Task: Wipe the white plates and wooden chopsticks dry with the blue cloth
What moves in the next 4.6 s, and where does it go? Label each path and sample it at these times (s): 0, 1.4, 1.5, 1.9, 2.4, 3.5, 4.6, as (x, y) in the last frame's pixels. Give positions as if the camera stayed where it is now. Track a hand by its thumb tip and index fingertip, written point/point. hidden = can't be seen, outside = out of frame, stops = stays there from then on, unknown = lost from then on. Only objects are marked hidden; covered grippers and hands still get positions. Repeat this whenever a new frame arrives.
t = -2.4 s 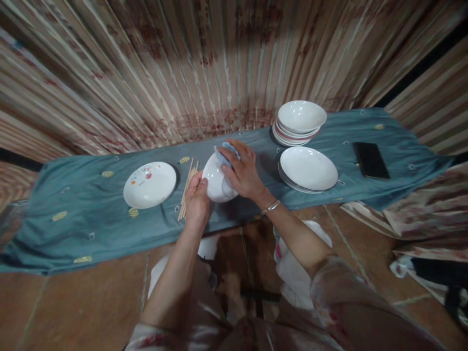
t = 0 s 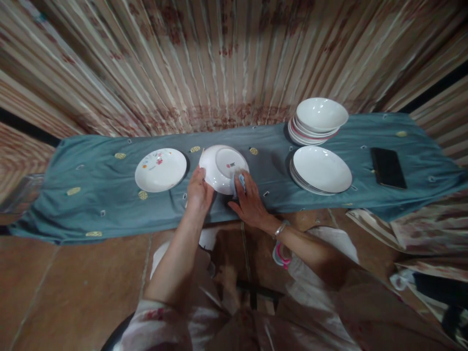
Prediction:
small blue cloth: (238, 182) (236, 153) (237, 153) (244, 158) (245, 162) (223, 186) (230, 148)
right hand: (228, 202)/(233, 177) (231, 165)/(233, 144) (234, 164)/(235, 143) (245, 160)/(245, 146) (245, 169)/(246, 155) (219, 203)/(217, 182) (228, 159)/(227, 141)

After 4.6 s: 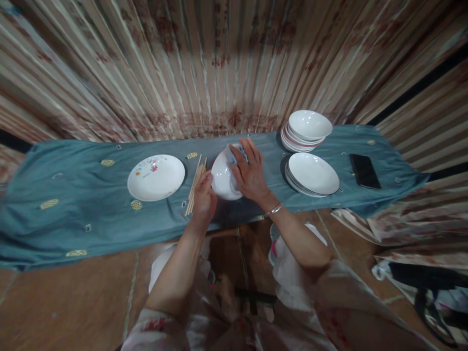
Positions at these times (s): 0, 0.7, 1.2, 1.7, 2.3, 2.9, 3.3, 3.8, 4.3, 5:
white plate with floral print: (230, 172) (233, 172) (236, 169) (245, 167) (226, 170) stops
small blue cloth: (233, 154) (258, 163) (260, 167) (269, 145) (242, 162) (237, 174) (230, 181) (229, 175) (234, 166) (239, 167)
left hand: (212, 174)/(214, 170) (211, 175)/(213, 171) (216, 173)/(218, 168) (229, 184)/(230, 178) (211, 172)/(214, 169) stops
right hand: (232, 165)/(229, 147) (260, 153)/(252, 161) (262, 152)/(257, 162) (269, 143)/(262, 150) (241, 168)/(243, 153) (233, 186)/(235, 167) (226, 196)/(225, 175) (221, 192)/(222, 169) (225, 180)/(230, 156) (233, 179)/(241, 158)

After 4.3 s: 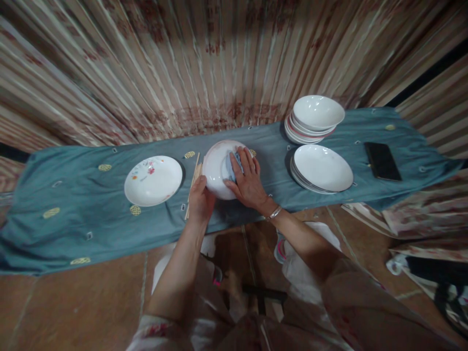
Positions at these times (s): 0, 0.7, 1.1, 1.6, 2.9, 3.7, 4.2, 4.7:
small blue cloth: (233, 165) (239, 165) (243, 169) (241, 180) (222, 173) (238, 158) (242, 166) (243, 171)
right hand: (224, 181)/(229, 154) (233, 179)/(241, 156) (236, 184)/(243, 161) (235, 195)/(239, 171) (214, 193)/(213, 167) (233, 168)/(237, 145) (241, 173)/(246, 153) (242, 180)/(248, 159)

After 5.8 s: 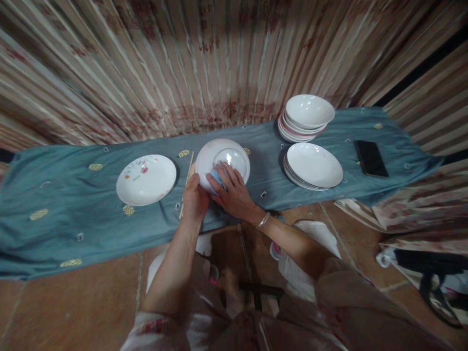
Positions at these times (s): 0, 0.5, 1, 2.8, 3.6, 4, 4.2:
white plate with floral print: (222, 166) (228, 165) (221, 168) (231, 164) (237, 162) (242, 161) (249, 161)
small blue cloth: (215, 178) (223, 160) (233, 157) (233, 163) (245, 169) (252, 181) (264, 182)
left hand: (201, 173)/(205, 170) (206, 170)/(210, 169) (205, 171)/(210, 166) (220, 168)/(221, 166) (228, 165)/(224, 163) (233, 163)/(229, 164) (242, 166)/(240, 169)
right hand: (213, 197)/(206, 177) (214, 176)/(215, 150) (229, 164)/(234, 142) (225, 178)/(236, 149) (243, 178)/(247, 159) (254, 175)/(248, 162) (265, 168)/(257, 160)

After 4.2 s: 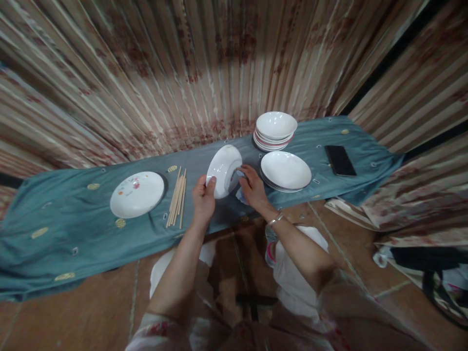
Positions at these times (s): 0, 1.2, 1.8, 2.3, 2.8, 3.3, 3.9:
white plate with floral print: (224, 172) (269, 158) (293, 166) (292, 167) (286, 166) stops
small blue cloth: (241, 189) (300, 185) (324, 185) (326, 189) (318, 187) (285, 184) (227, 204)
left hand: (215, 176)/(216, 179) (262, 190)/(242, 163) (277, 190)/(272, 172) (276, 192)/(273, 174) (273, 194)/(271, 173) (260, 200)/(258, 180) (219, 207)/(220, 187)
right hand: (240, 176)/(234, 170) (295, 167)/(292, 171) (320, 170)/(318, 175) (315, 174)/(314, 177) (309, 173)/(307, 176) (282, 167)/(273, 168) (216, 194)/(211, 190)

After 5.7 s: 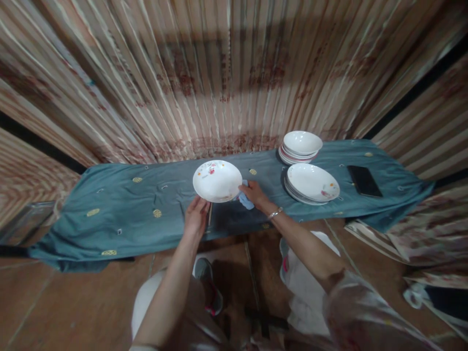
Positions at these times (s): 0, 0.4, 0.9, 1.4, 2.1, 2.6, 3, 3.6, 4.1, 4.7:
small blue cloth: (246, 199) (271, 203) (277, 194) (258, 187) (250, 186) (240, 184) (234, 193) (248, 208) (264, 203) (254, 186)
white plate with floral print: (217, 180) (242, 187) (245, 191) (250, 194) stops
left hand: (207, 197)/(202, 196) (234, 201)/(231, 200) (238, 202)/(232, 201) (241, 202)/(236, 202) (241, 202)/(233, 198) (240, 202)/(233, 198) (241, 202)/(234, 198) (242, 203)/(233, 197) (242, 202)/(234, 196) (241, 202)/(230, 192)
right hand: (237, 186)/(238, 193) (260, 191)/(263, 195) (271, 186)/(270, 189) (256, 191)/(254, 180) (255, 186)/(250, 185) (242, 190)/(238, 183) (237, 198)/(229, 192) (250, 211)/(243, 211) (266, 202)/(260, 204) (258, 187)/(252, 186)

